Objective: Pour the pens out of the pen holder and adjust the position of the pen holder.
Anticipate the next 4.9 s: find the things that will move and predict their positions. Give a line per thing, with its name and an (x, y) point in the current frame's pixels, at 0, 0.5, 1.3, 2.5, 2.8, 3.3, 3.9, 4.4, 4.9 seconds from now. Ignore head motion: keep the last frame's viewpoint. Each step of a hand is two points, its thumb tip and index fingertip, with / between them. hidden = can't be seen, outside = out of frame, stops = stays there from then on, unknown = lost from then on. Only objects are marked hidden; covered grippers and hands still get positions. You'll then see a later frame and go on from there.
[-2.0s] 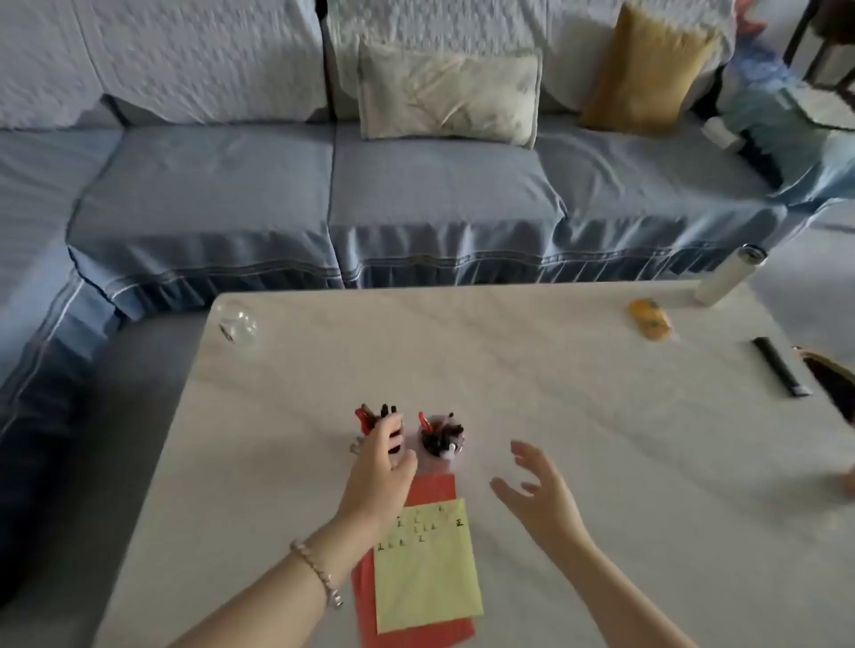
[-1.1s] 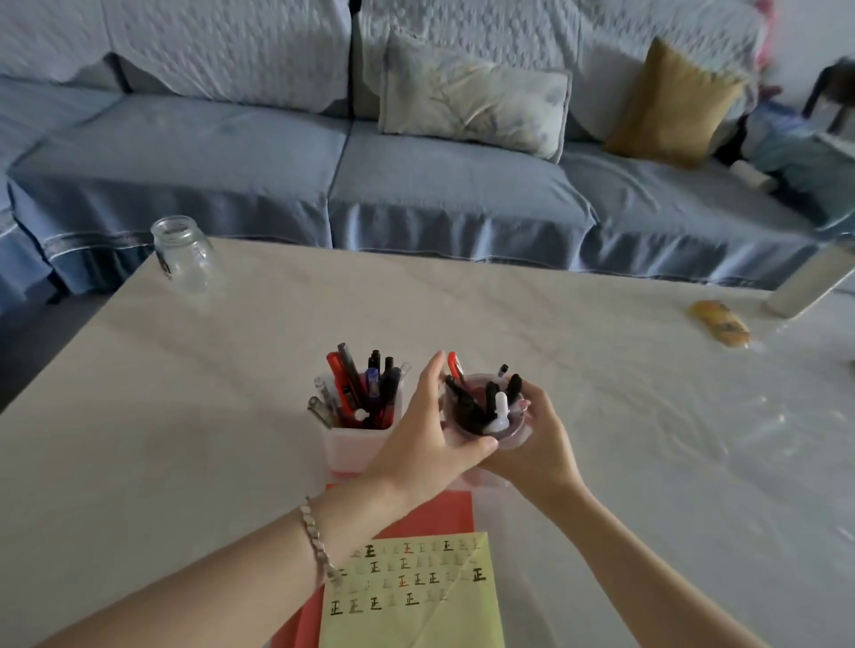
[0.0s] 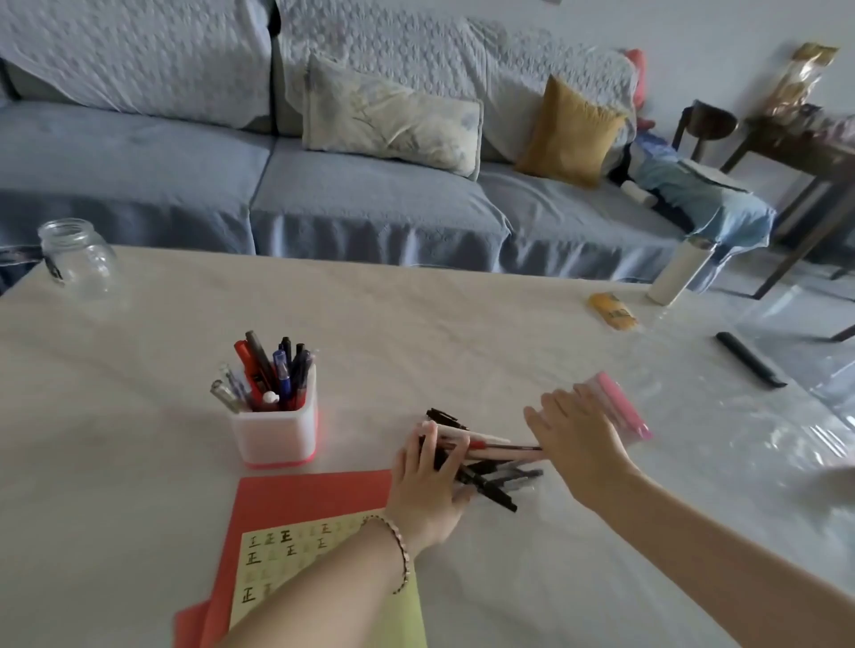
round pink pen holder: (597, 417) (536, 382) (368, 406) stops
square white and red pen holder: (278, 422) (278, 422) (267, 425) (582, 435) (609, 433) (383, 466) (268, 409) stops
bunch of mostly black and white pens: (484, 460) (477, 442) stops
bunch of red, blue and black pens: (267, 374) (267, 374) (263, 375) (489, 473) (502, 479) (488, 476) stops
light blue pen: hidden hidden hidden hidden hidden hidden (460, 505) (459, 509) (439, 536)
clear pen cap with white tip: hidden hidden hidden hidden hidden hidden (428, 506) (431, 511) (390, 532)
left hand: (492, 472)/(462, 426) (443, 448)/(438, 383) (285, 435)/(257, 344) (491, 498)/(451, 421) (501, 507)/(454, 420) (403, 541)/(372, 412) (289, 426)/(258, 362) (266, 475)/(256, 419) (397, 538)/(403, 525)
right hand: (564, 447)/(529, 397) (501, 427)/(534, 333) (346, 425)/(383, 336) (567, 452)/(521, 385) (585, 471)/(564, 384) (366, 554)/(388, 407) (462, 502)/(447, 477) (471, 498)/(455, 480) (401, 537)/(399, 536)

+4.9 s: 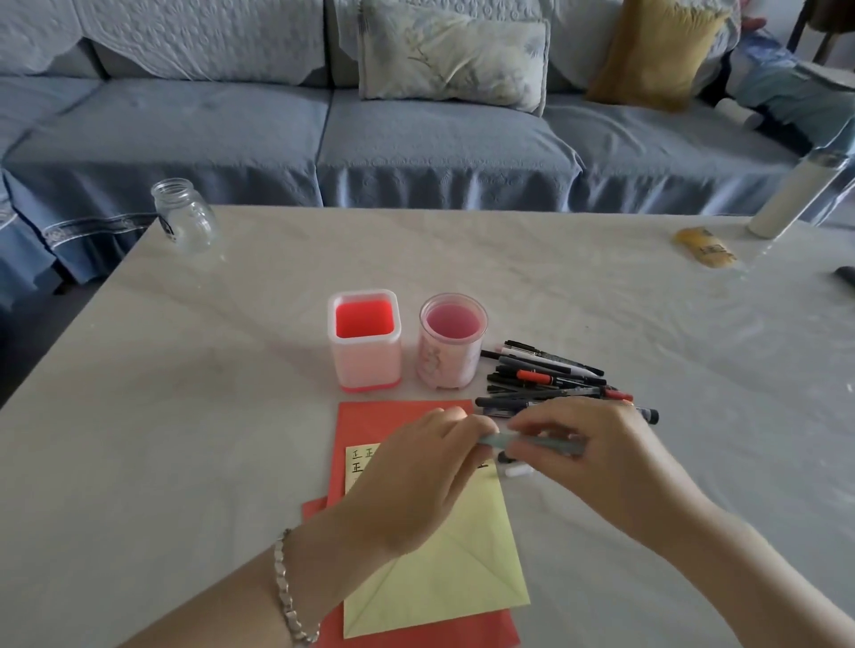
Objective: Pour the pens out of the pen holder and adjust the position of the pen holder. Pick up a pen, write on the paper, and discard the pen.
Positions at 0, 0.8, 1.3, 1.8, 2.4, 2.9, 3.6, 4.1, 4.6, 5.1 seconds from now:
light blue pen: (537, 442) (522, 452) (466, 545) (459, 533) (490, 459) (486, 470) (482, 469) (488, 469) (473, 496) (496, 486)
clear pen cap with white tip: (489, 438) (435, 481) (336, 477) (270, 474) stops
yellow paper with writing: (432, 532) (432, 532) (421, 525) (383, 537) (395, 527) stops
left hand: (496, 444)/(499, 435) (461, 474)/(458, 481) (305, 471)/(296, 455) (402, 524)/(388, 472) (415, 529)/(426, 493) (412, 531)/(422, 494) (412, 533)/(423, 494) (412, 534)/(422, 496) (425, 534)/(383, 456) (429, 535)/(392, 466)
right hand: (501, 442)/(500, 439) (467, 424)/(496, 459) (423, 567)/(435, 528) (425, 524)/(420, 503) (442, 435)/(461, 469) (442, 450)/(459, 478) (442, 454)/(458, 479) (449, 462)/(463, 482) (437, 493)/(431, 491) (457, 488)/(464, 502)

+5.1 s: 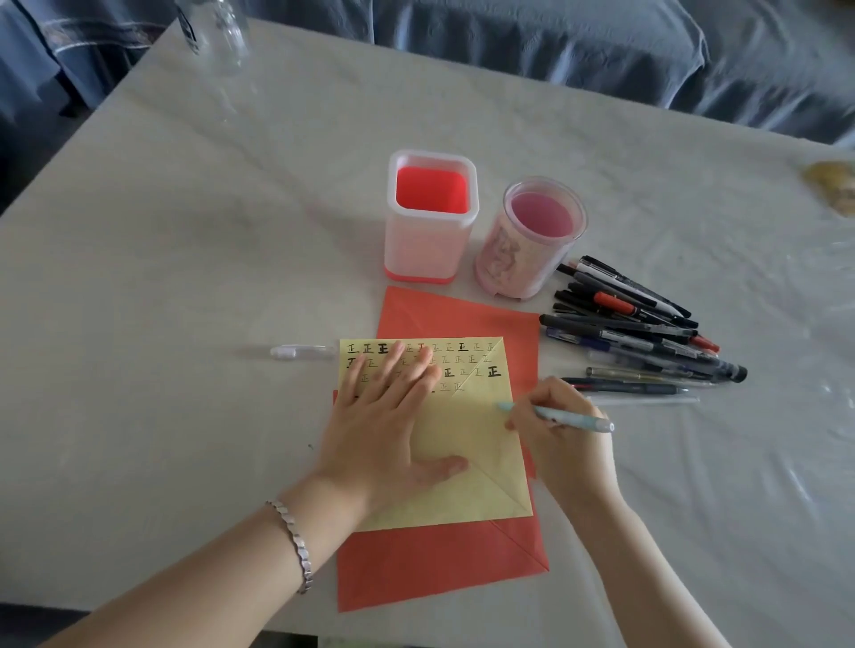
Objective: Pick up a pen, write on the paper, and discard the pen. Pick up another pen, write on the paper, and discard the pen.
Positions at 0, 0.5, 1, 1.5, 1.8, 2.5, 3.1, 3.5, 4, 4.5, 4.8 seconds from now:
light blue pen: (556, 415) (572, 408) (537, 402) (614, 376) (606, 388) (365, 314) outside hidden hidden hidden hidden
clear pen cap with white tip: (302, 351) (302, 351) (341, 360) (414, 377) (433, 390) hidden hidden hidden hidden hidden hidden
slim white pen: (633, 401) (633, 401) (633, 401) (633, 401) (633, 401) (633, 401) (633, 401) (633, 401) (633, 401) (633, 401) (617, 406)
left hand: (471, 450)/(433, 370) (423, 384)/(410, 336) (329, 334)/(328, 347) (460, 377)/(457, 366) (487, 402)/(493, 369) (284, 339)/(306, 366) outside outside (164, 375)/(185, 350) (465, 435)/(449, 354) (480, 449)/(455, 347)
right hand: (509, 409)/(515, 425) (529, 394)/(531, 395) (546, 363)/(495, 387) (664, 331)/(594, 361) (632, 343)/(583, 382) (345, 281)/(338, 327) outside outside (266, 407)/(250, 421) (619, 416)/(607, 420) (597, 404)/(595, 382)

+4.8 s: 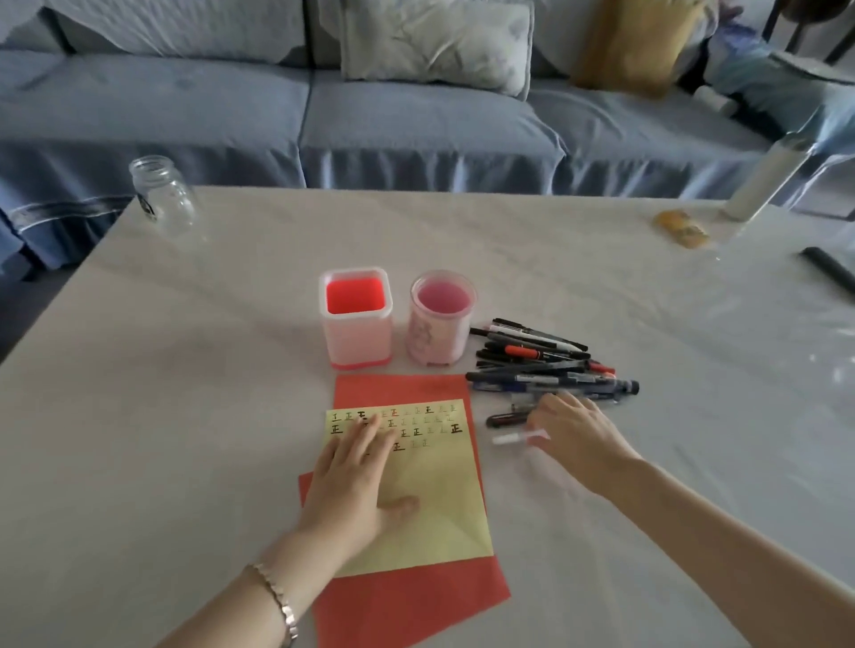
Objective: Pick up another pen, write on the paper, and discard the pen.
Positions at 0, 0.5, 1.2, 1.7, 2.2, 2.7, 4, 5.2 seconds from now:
slim white pen: (537, 436) (543, 441) (566, 460) (459, 520) (494, 503) (502, 419) (474, 436) (470, 463)
translucent white pen cap: (509, 438) (501, 453) (482, 489) (309, 442) (296, 448) stops
left hand: (425, 496)/(398, 416) (488, 460)/(477, 469) (496, 493)/(494, 491) (285, 471)/(304, 451) (401, 480)/(400, 432) (432, 485)/(415, 426) (436, 489)/(414, 416) (442, 502)/(412, 419)
right hand: (525, 438)/(522, 420) (493, 457)/(493, 458) (471, 417)/(508, 472) (416, 539)/(442, 431) (467, 452)/(465, 451) (459, 401)/(468, 417) (454, 423)/(468, 452) (457, 470)/(453, 478)

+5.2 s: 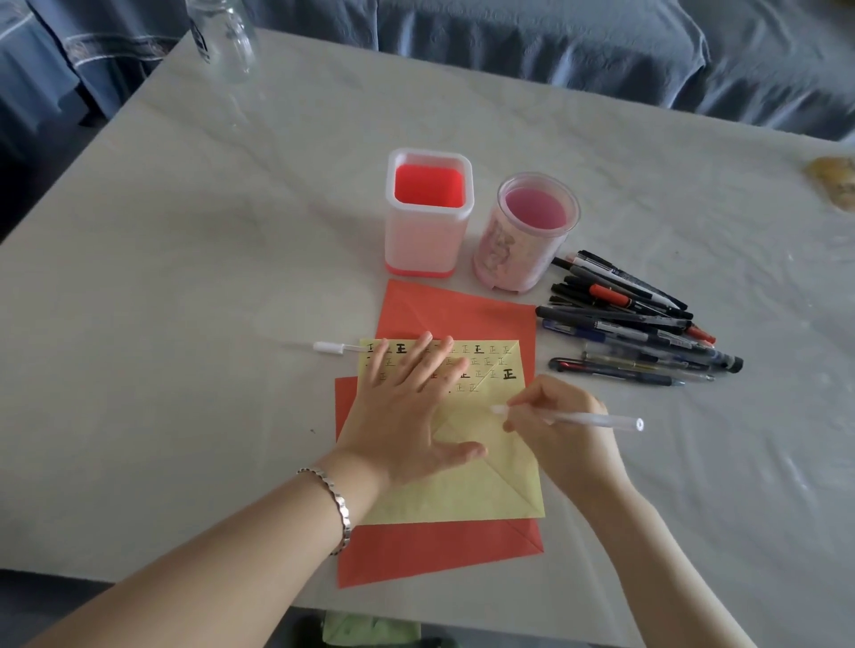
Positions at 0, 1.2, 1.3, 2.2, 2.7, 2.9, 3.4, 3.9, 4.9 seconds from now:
slim white pen: (568, 417) (528, 429) (533, 435) (616, 415) (562, 423) (485, 412) outside outside hidden
translucent white pen cap: (337, 347) (341, 355) (343, 346) (466, 374) hidden hidden hidden hidden hidden
left hand: (489, 441)/(466, 345) (334, 360)/(341, 353) (343, 348)/(346, 347) (481, 386)/(500, 363) (454, 419)/(459, 432) (397, 420)/(396, 430) outside outside (364, 375)/(378, 356)
right hand: (510, 411)/(505, 419) (472, 409)/(465, 402) (477, 413)/(467, 408) (655, 346)/(570, 402) (553, 377)/(522, 424) (478, 363)/(459, 411) outside outside (448, 391)/(437, 393)

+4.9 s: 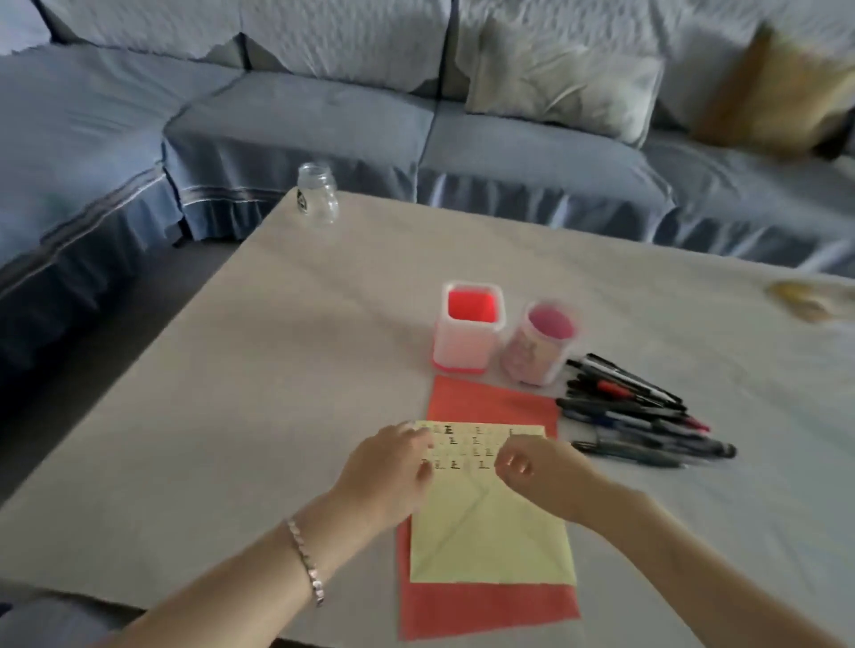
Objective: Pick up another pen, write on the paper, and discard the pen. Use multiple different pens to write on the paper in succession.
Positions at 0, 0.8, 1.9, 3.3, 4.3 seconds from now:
dark gray pen: (629, 453) (630, 449) (671, 462) (590, 451) (588, 448)
left hand: (428, 448)/(435, 434) (484, 482)/(468, 425) (523, 491)/(505, 427) (519, 496)/(502, 450) (518, 496)/(503, 449)
right hand: (492, 463)/(483, 466) (604, 447)/(602, 446) (683, 424)/(625, 448) (540, 438)/(542, 464) (538, 444)/(548, 471)

